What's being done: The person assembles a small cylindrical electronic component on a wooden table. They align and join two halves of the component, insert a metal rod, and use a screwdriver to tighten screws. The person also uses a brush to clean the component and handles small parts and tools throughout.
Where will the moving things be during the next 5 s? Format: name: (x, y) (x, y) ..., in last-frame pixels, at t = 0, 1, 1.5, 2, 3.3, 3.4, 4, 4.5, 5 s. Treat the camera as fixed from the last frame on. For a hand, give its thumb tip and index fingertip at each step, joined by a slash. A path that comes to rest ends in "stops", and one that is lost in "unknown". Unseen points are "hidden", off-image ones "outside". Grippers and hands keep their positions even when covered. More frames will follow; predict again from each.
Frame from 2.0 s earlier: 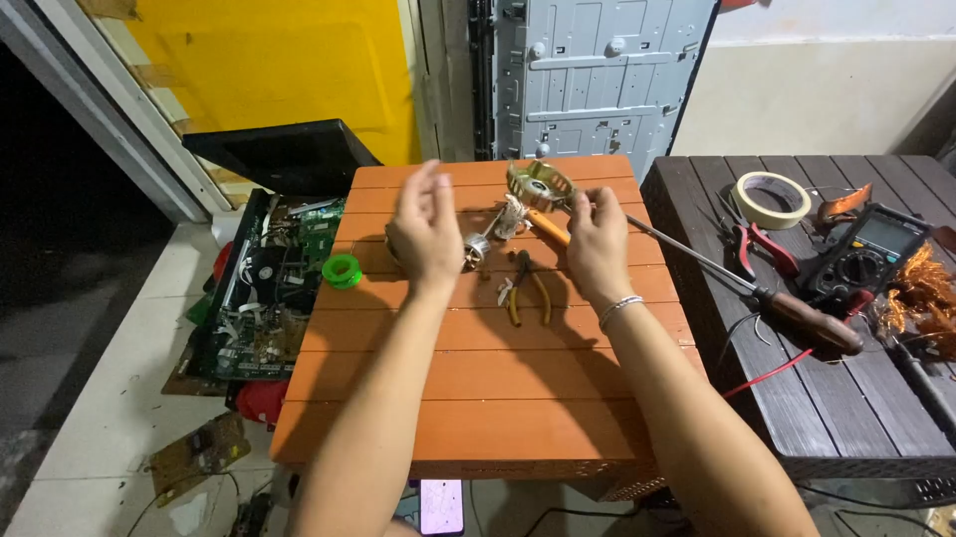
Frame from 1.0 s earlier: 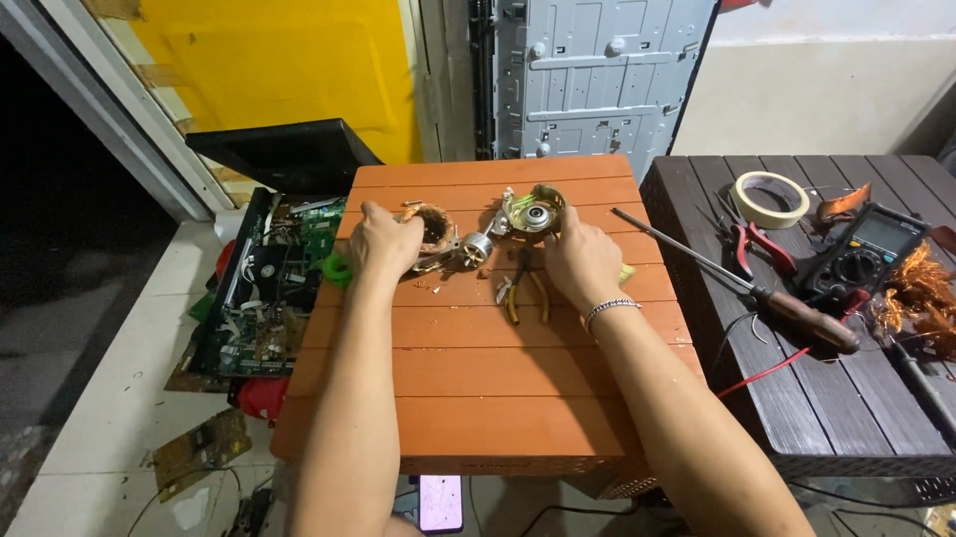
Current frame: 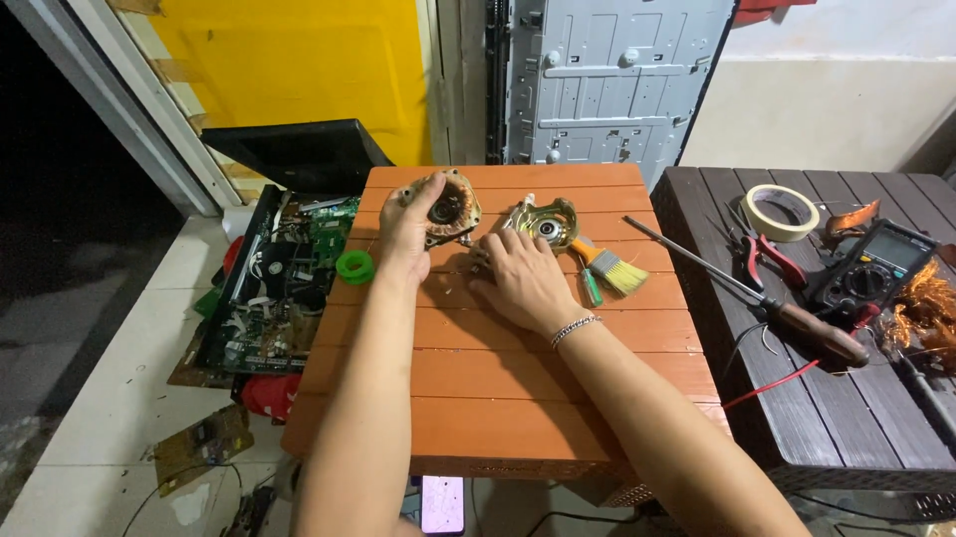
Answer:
copper-wound motor stator in metal housing: (444, 206) (442, 209) (475, 218) (468, 216) (463, 196) (466, 196) (475, 195) stops
motor rotor with steel shaft: (480, 257) (585, 200) (529, 213) (499, 226) (488, 215) (492, 214) stops
left hand: (439, 174)/(426, 184) (439, 168)/(421, 184) (478, 182)/(450, 192) (488, 180)/(465, 191) (479, 183)/(450, 170) (477, 179)/(454, 170) (480, 178)/(464, 164) (497, 178)/(471, 166) (494, 174)/(463, 163)
right hand: (478, 286)/(489, 246) (610, 196)/(602, 176) (551, 213)/(538, 183) (511, 239)/(500, 201) (488, 237)/(499, 192) (487, 235)/(498, 192) (487, 236)/(508, 195) (482, 226)/(514, 196) (489, 228)/(510, 197)

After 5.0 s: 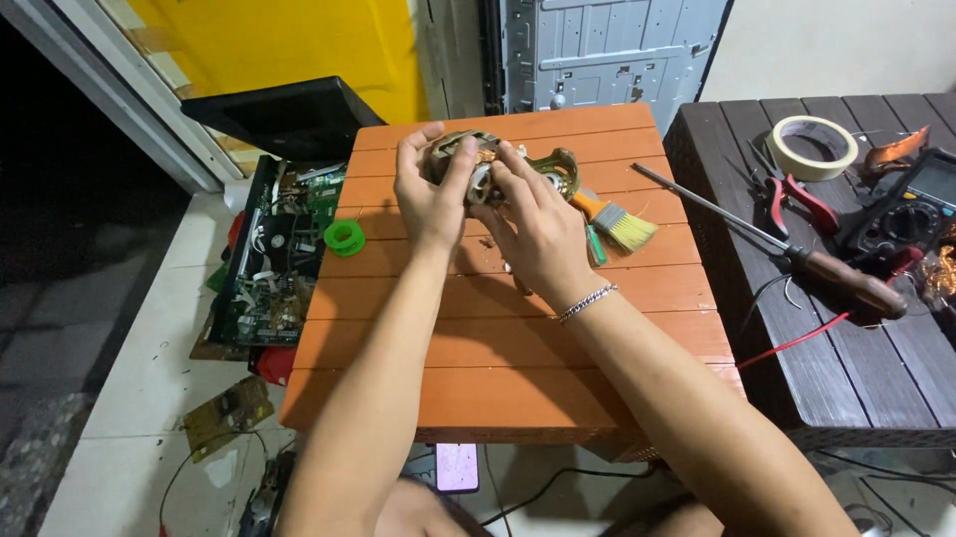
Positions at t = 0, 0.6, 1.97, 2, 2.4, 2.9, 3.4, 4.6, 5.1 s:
copper-wound motor stator in metal housing: (463, 164) (478, 165) (477, 176) (478, 175) (470, 179) (491, 179) (483, 176) (483, 157) (492, 152)
motor rotor with steel shaft: (481, 180) (482, 170) (501, 172) (503, 172) (493, 173) (429, 165) (421, 178) (428, 149) (431, 141)
left hand: (476, 139)/(444, 128) (454, 121)/(441, 121) (450, 122)/(470, 144) (450, 121)/(470, 143) (428, 131)/(446, 147) (454, 127)/(476, 140) (431, 99)/(480, 148) (487, 129)/(494, 149) (518, 152)/(496, 151)
right hand: (475, 200)/(495, 165) (465, 222)/(515, 133) (491, 195)/(511, 156) (491, 193)/(513, 157) (489, 190)/(507, 163) (517, 180)/(529, 187) (475, 205)/(525, 136) (501, 185)/(536, 119) (522, 168)/(537, 185)

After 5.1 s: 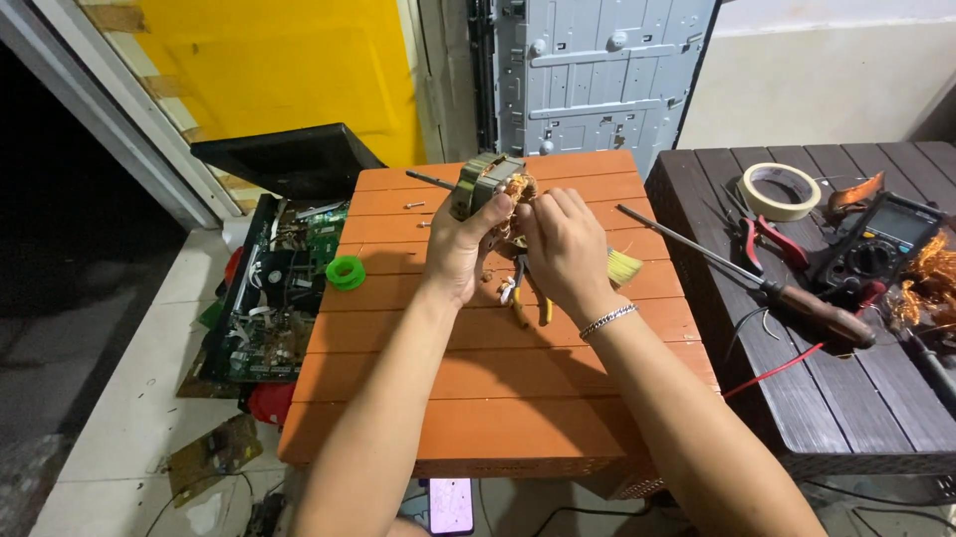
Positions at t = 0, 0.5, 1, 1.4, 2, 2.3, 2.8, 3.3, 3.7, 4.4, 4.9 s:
copper-wound motor stator in metal housing: (491, 191) (488, 191) (453, 184) (445, 183) (449, 186) (449, 190) (454, 192) (455, 185) (463, 192) (473, 188) (480, 200)
motor rotor with steel shaft: (436, 180) (432, 184) (399, 205) (395, 210) (413, 211) (412, 211) (415, 208) (414, 202) (418, 196) (421, 186) (419, 195)
brass-colored motor end cover: (548, 207) (548, 207) (529, 217) (534, 131) (474, 171) (470, 177) (478, 180) (477, 183) (490, 193) (487, 196) (498, 202)
left hand: (515, 191)/(495, 190) (510, 177)/(495, 180) (441, 164)/(453, 171) (421, 160)/(439, 168) (431, 164)/(456, 175) (417, 161)/(458, 167) (422, 158)/(473, 168) (422, 157)/(475, 162) (452, 159)/(484, 177) (476, 165)/(491, 184) (481, 175)/(486, 176)
right hand: (519, 206)/(532, 221) (562, 183)/(562, 207) (543, 243)/(560, 254) (556, 195)/(550, 192) (502, 230)/(514, 218) (499, 232)/(510, 221) (493, 222)/(511, 225) (495, 221)/(546, 163) (489, 230)/(535, 164) (495, 246)/(538, 154) (499, 250)/(533, 164)

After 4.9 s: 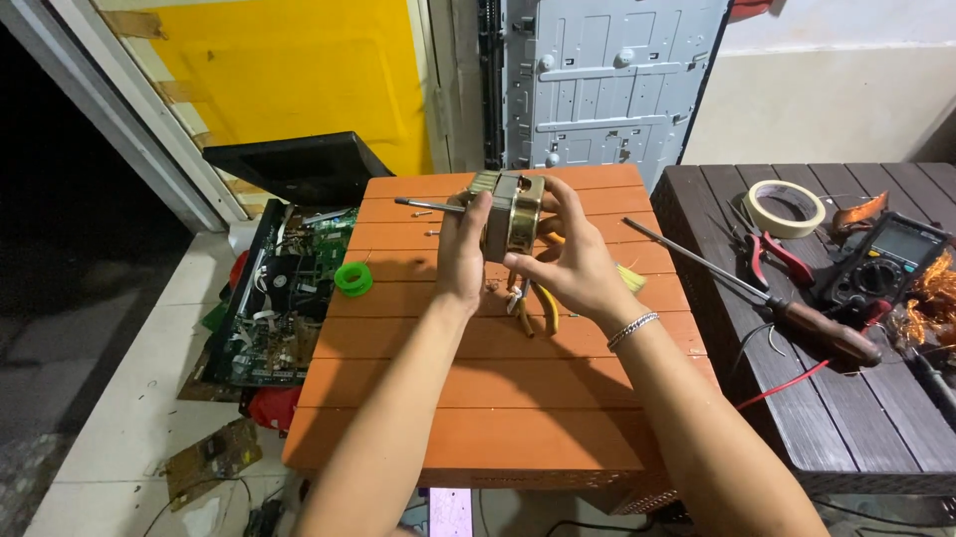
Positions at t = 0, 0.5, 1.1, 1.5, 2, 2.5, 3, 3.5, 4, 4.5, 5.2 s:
copper-wound motor stator in metal housing: (491, 212) (497, 214) (502, 210) (542, 206) (543, 214) (492, 207) (478, 210) (483, 210) (482, 218) (437, 214) (447, 217)
motor rotor with steel shaft: (432, 206) (435, 214) (440, 219) (519, 213) (570, 235) (545, 232) (517, 226) (521, 226) (517, 238) (478, 222) (485, 229)
brass-colored motor end cover: (524, 216) (531, 213) (538, 208) (571, 186) (537, 176) (461, 199) (450, 202) (453, 205) (453, 210) (409, 211) (416, 212)
left hand: (494, 188)/(497, 189) (496, 189)/(496, 186) (505, 181)/(494, 177) (538, 223)/(519, 161) (560, 218)/(531, 210) (516, 219)/(458, 193) (504, 225)/(445, 197) (505, 226)/(447, 201) (504, 235)/(448, 207) (463, 223)/(403, 205) (471, 228)/(411, 207)
right hand: (508, 262)/(543, 179) (512, 263)/(540, 168) (544, 204)/(537, 188) (553, 204)/(575, 179) (583, 200)/(559, 166) (595, 186)/(533, 240) (533, 233)/(536, 238) (529, 233)/(539, 234) (518, 241)/(531, 240) (500, 230)/(502, 223) (505, 228)/(519, 255)

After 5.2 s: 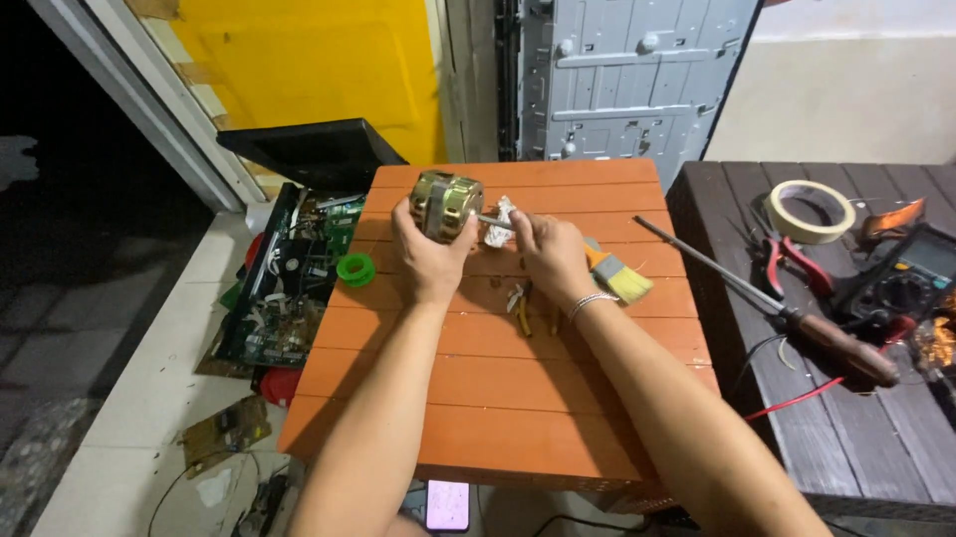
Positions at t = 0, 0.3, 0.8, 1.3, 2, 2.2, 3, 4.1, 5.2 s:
copper-wound motor stator in metal housing: (454, 207) (451, 202) (385, 200) (416, 197) (433, 205) (453, 208) (473, 206) (423, 198) (442, 195)
motor rotor with steel shaft: (493, 221) (496, 219) (411, 183) (467, 195) (489, 221) (497, 229) (502, 231) (480, 203) (486, 202)
brass-colored motor end cover: (423, 201) (420, 197) (356, 208) (381, 200) (405, 197) (429, 192) (450, 189) (394, 195) (412, 190)
yellow-handled pliers: (533, 304) (533, 304) (533, 304) (533, 304) (533, 304) (533, 304) (533, 304) (526, 293) (500, 208)
left hand: (479, 219)/(418, 196) (477, 215)/(416, 194) (389, 197)/(357, 218) (430, 200)/(381, 200) (457, 214)/(401, 194) (476, 222)/(421, 190) (488, 221)/(439, 183) (449, 203)/(385, 190) (462, 206)/(395, 186)
right hand: (513, 222)/(527, 249) (504, 224)/(512, 219) (479, 259)/(471, 243) (479, 261)/(485, 250) (530, 223)/(531, 209) (523, 228)/(515, 221) (516, 227)/(509, 228) (514, 285)/(541, 260) (501, 222)/(524, 199)

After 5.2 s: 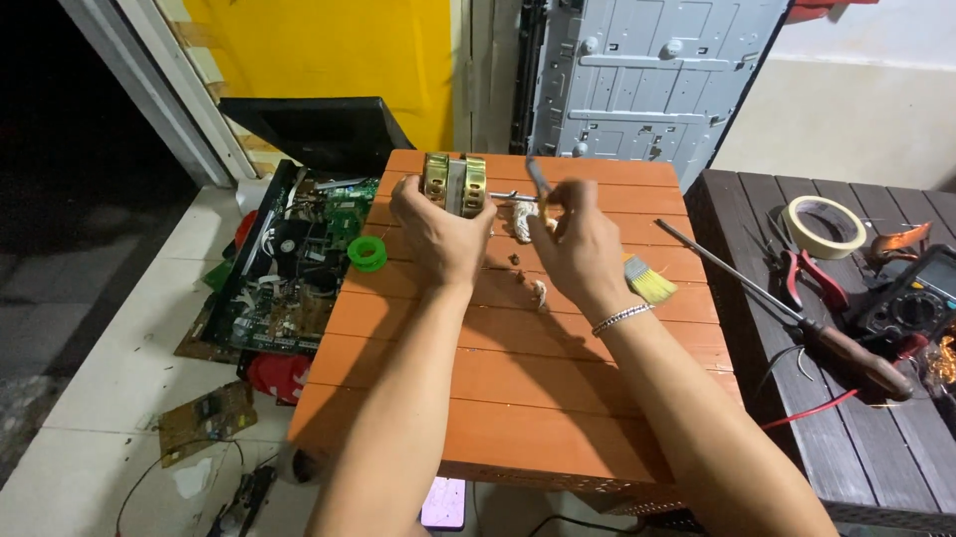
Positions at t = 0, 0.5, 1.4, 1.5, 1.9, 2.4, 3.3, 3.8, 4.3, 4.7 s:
yellow-handled pliers: (544, 200) (524, 221) (572, 191) (532, 221) (530, 222) (534, 218) (573, 180) (534, 224) (569, 215) (555, 236)
right hand: (529, 216)/(555, 195) (525, 234)/(521, 189) (555, 199)/(575, 144) (527, 238)/(524, 192) (526, 237)/(519, 192) (529, 237)/(527, 180) (556, 204)/(582, 147) (526, 244)/(523, 191) (566, 235)/(571, 210) (558, 249)/(560, 237)

